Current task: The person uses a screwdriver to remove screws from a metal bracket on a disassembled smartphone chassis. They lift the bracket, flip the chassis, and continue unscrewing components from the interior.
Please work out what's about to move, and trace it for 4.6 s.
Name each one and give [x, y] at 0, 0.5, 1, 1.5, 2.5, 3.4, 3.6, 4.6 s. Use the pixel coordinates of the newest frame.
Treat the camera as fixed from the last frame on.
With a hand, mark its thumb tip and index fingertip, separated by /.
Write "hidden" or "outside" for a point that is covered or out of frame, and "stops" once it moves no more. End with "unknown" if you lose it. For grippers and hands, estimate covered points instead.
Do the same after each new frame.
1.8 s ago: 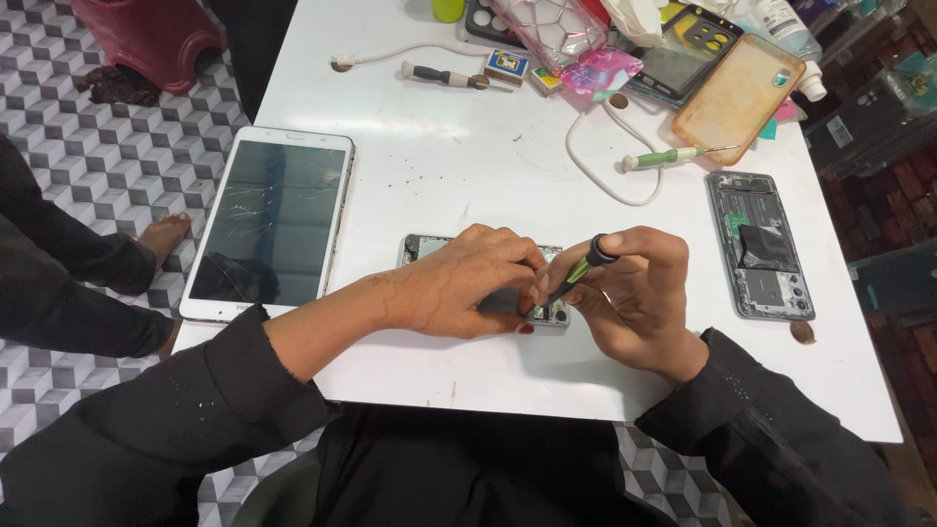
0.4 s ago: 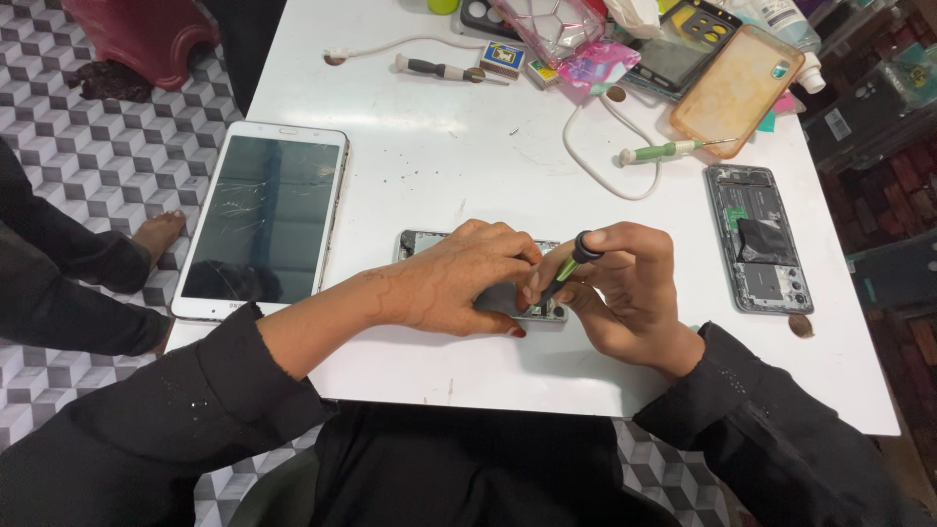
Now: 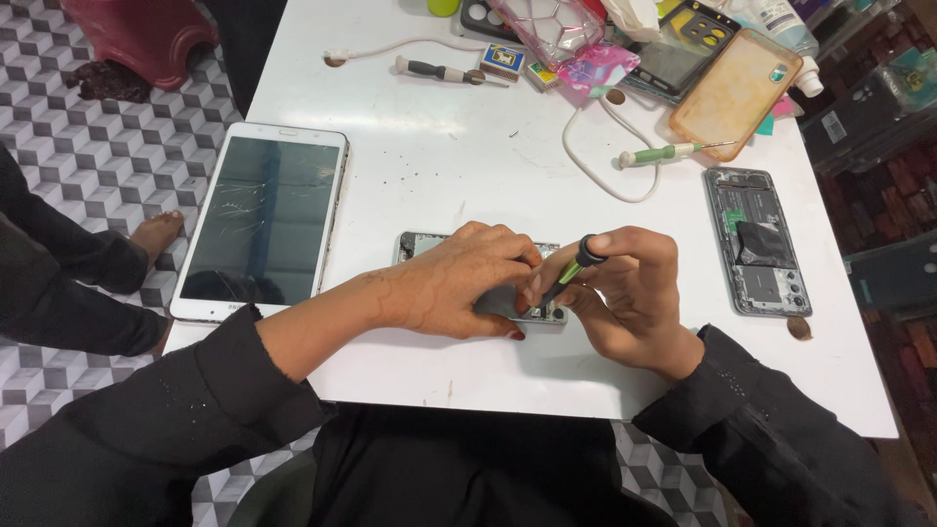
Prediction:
black and green screwdriver: [568, 272] [576, 267] [603, 243] [564, 259] [562, 241] [556, 182] [509, 214] [556, 142]
silver smartphone chassis: [482, 280] [482, 278] [478, 279] [478, 279] [479, 278] [486, 283] [484, 279] [500, 173]
grey metal bracket plate: [490, 294] [490, 294] [490, 294] [490, 294] [490, 294] [464, 289] [461, 287] hidden
left hand: [515, 347]/[522, 317] [519, 339]/[522, 317] [481, 228]/[483, 229] [403, 153]/[416, 154] [417, 315]/[434, 233] [416, 315]/[442, 233] [417, 308]/[449, 227] [465, 179]/[446, 173]
right hand: [562, 285]/[594, 247] [566, 282]/[606, 243] [586, 262]/[651, 221] [557, 274]/[595, 231] [540, 279]/[589, 212] [519, 215]/[554, 116] [485, 322]/[500, 157] [511, 241]/[551, 131]

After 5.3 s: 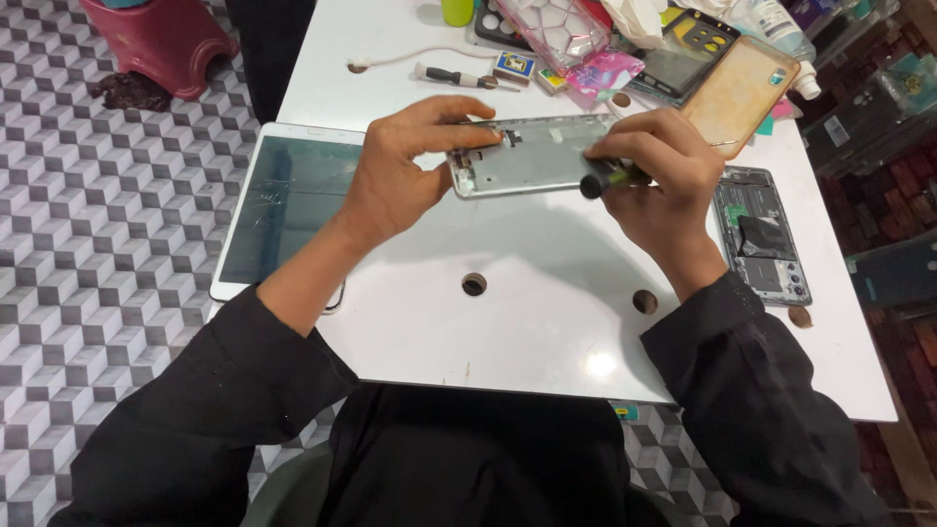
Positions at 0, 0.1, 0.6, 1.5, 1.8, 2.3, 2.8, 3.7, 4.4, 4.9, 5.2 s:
black and green screwdriver: [615, 179] [616, 191] [612, 190] [622, 158] [613, 162] [613, 161] [590, 177] [664, 129] [590, 196] [659, 149] [608, 174]
silver smartphone chassis: [539, 155] [539, 162] [514, 211] [518, 218] [515, 219] [505, 230] [505, 224] [547, 147] [516, 146] [552, 177] [526, 247]
grey metal bracket plate: [533, 155] [533, 162] [510, 211] [513, 218] [509, 218] [498, 194] [447, 101] [429, 76] [429, 84] [449, 86] [488, 130]
left hand: [484, 166]/[497, 133] [492, 242]/[501, 133] [479, 256]/[489, 164] [489, 274]/[493, 170] [485, 274]/[494, 174] [461, 186]/[471, 142] [385, 107]/[384, 92] [372, 98]/[367, 87] [364, 100]/[369, 88] [386, 99]/[394, 90] [421, 116]/[426, 105]
right hand: [606, 164]/[601, 148] [597, 166]/[599, 162] [600, 195]/[581, 187] [582, 172]/[591, 178] [575, 181]/[583, 187] [585, 184]/[589, 179] [562, 199]/[569, 181] [625, 132]/[645, 139] [603, 166]/[597, 164] [615, 160]/[625, 160] [581, 201]/[589, 202]

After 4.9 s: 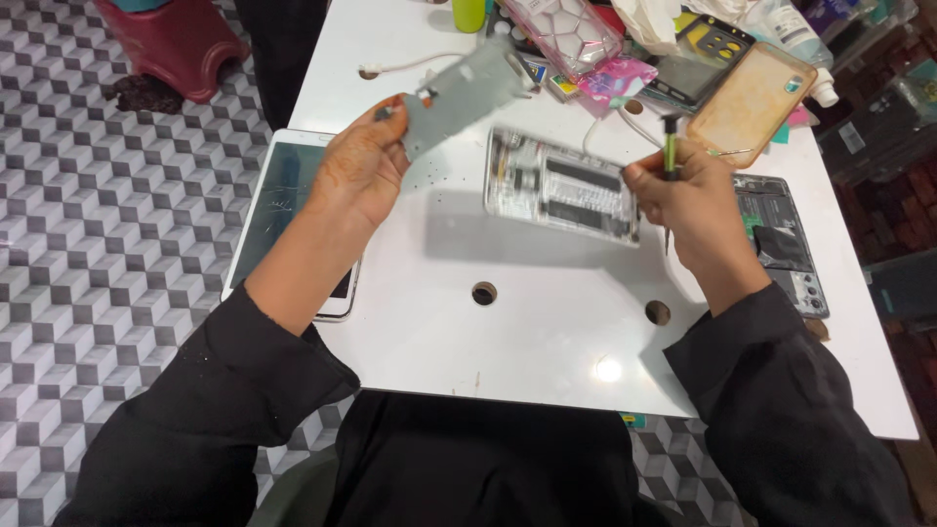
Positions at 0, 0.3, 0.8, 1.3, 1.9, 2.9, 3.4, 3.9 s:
black and green screwdriver: [671, 161] [620, 185] [598, 178] [591, 184] [587, 184] [570, 186] [579, 180] [577, 200]
silver smartphone chassis: [562, 187] [535, 256] [531, 265] stops
grey metal bracket plate: [461, 97] [499, 140] [527, 210] [546, 205] [546, 202] [547, 199] [556, 181] [549, 201]
left hand: [399, 108]/[407, 99] [433, 126]/[438, 114] [471, 178]/[484, 169] [477, 183]/[482, 172] [481, 201]/[483, 177] [473, 195]/[480, 162] [477, 186]/[491, 143] [436, 94]/[439, 94]
right hand: [627, 171]/[637, 171] [591, 212]/[600, 212] [548, 259]/[567, 158] [557, 253]/[570, 168] [558, 247]/[566, 172] [556, 243]/[561, 178] [560, 224]/[570, 165] [554, 251]/[554, 184]

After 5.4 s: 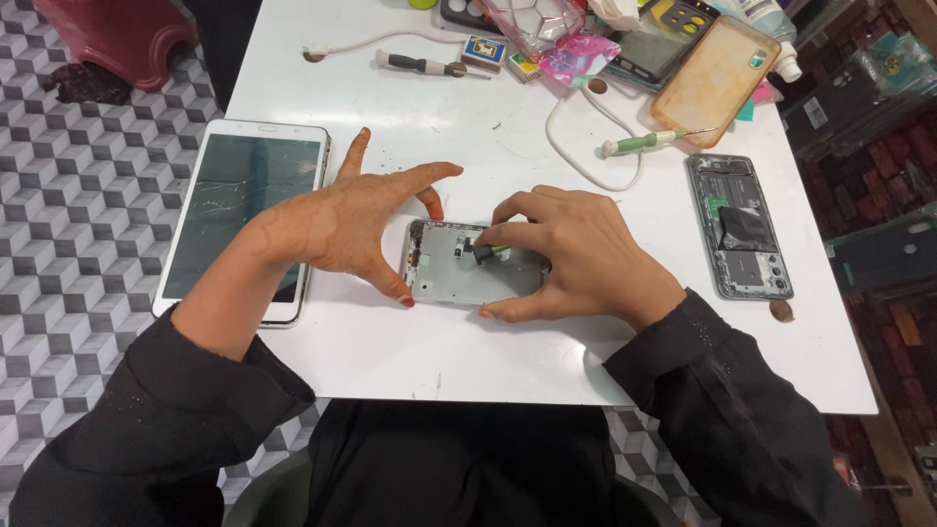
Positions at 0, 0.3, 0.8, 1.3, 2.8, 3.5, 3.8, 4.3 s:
black and green screwdriver: [496, 250] [497, 250] [499, 245] [518, 210] [583, 183] [582, 175] [574, 182] [554, 214]
silver smartphone chassis: [480, 266] [481, 267] [482, 262] [486, 257] [499, 239] [497, 234] [493, 237] [484, 263]
grey metal bracket plate: [477, 266] [478, 267] [479, 261] [482, 256] [495, 241] [493, 234] [489, 237] [479, 263]
left hand: [406, 314]/[460, 166] [404, 313]/[460, 166] [406, 312]/[464, 172] [429, 311]/[457, 209] [444, 226]/[457, 204] [443, 209]/[449, 195] [444, 202]/[446, 193] [372, 139]/[359, 138]
right hand: [489, 312]/[489, 248] [493, 310]/[490, 246] [491, 315]/[490, 246] [504, 288]/[507, 208] [536, 234]/[559, 212] [536, 222]/[552, 203] [532, 228]/[547, 211] [522, 258]/[535, 223]

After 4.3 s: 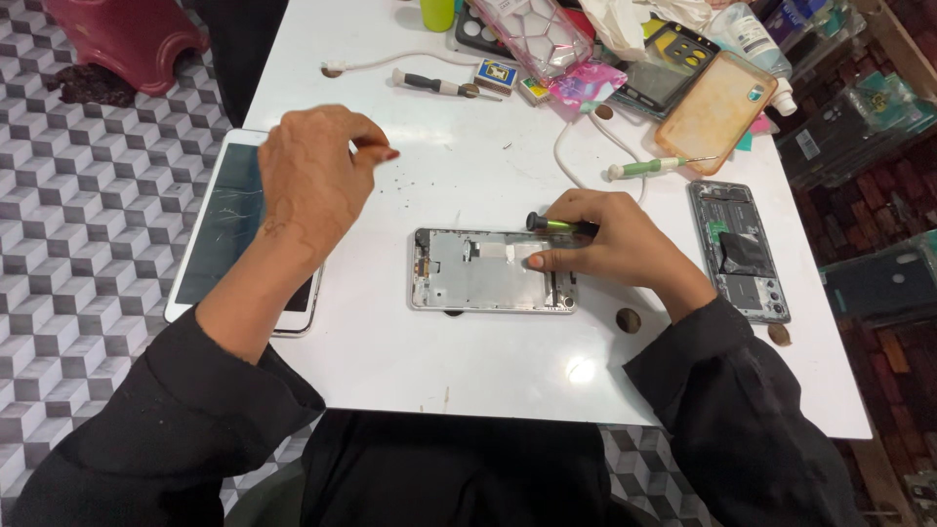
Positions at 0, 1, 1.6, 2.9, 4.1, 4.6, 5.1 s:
black and green screwdriver: [562, 227] [530, 231] [475, 180] [521, 171] [544, 162] [556, 192] [542, 210]
left hand: [391, 150]/[378, 148] [386, 200]/[401, 202] [437, 148]/[437, 165] [450, 152]/[461, 181] [486, 277]/[471, 209] [471, 324]/[471, 251] [435, 227]/[441, 222]
right hand: [531, 268]/[543, 235] [517, 313]/[509, 226] [455, 183]/[447, 155] [465, 173]/[457, 160] [508, 176]/[510, 179] [518, 225]/[519, 221] [507, 243]/[509, 238]

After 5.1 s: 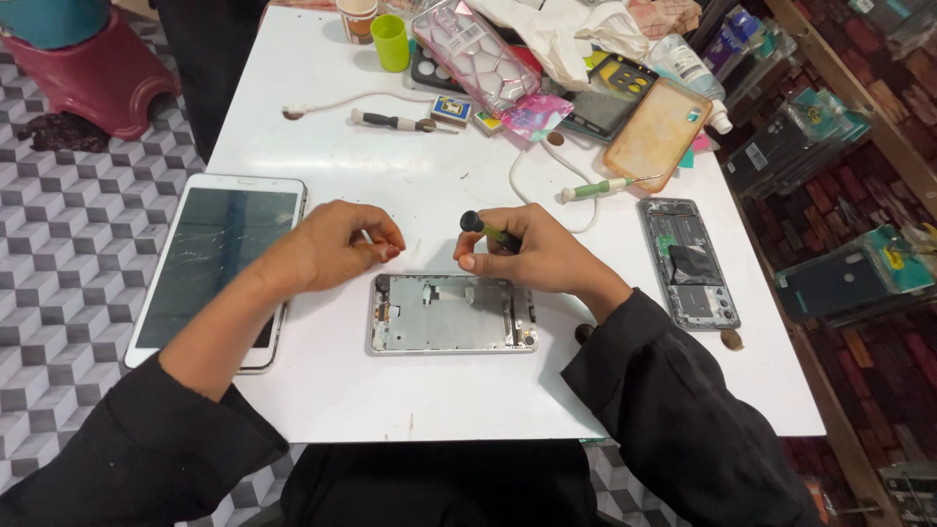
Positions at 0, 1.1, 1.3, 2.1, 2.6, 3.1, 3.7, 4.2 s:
black and green screwdriver: [495, 233] [410, 254] [412, 256] [410, 263] [417, 259] [419, 256] [420, 256] [418, 265]
left hand: [394, 254]/[402, 248] [396, 301]/[389, 274] [395, 302]/[390, 274] [394, 297]/[400, 254] [385, 291]/[397, 258] [379, 285]/[396, 253] stops
right hand: [463, 267]/[466, 261] [399, 267]/[401, 253] [401, 269]/[401, 258] [407, 274]/[399, 262] [402, 275]/[404, 263] [404, 276]/[399, 265] [408, 274]/[400, 263] [415, 279]/[400, 264]

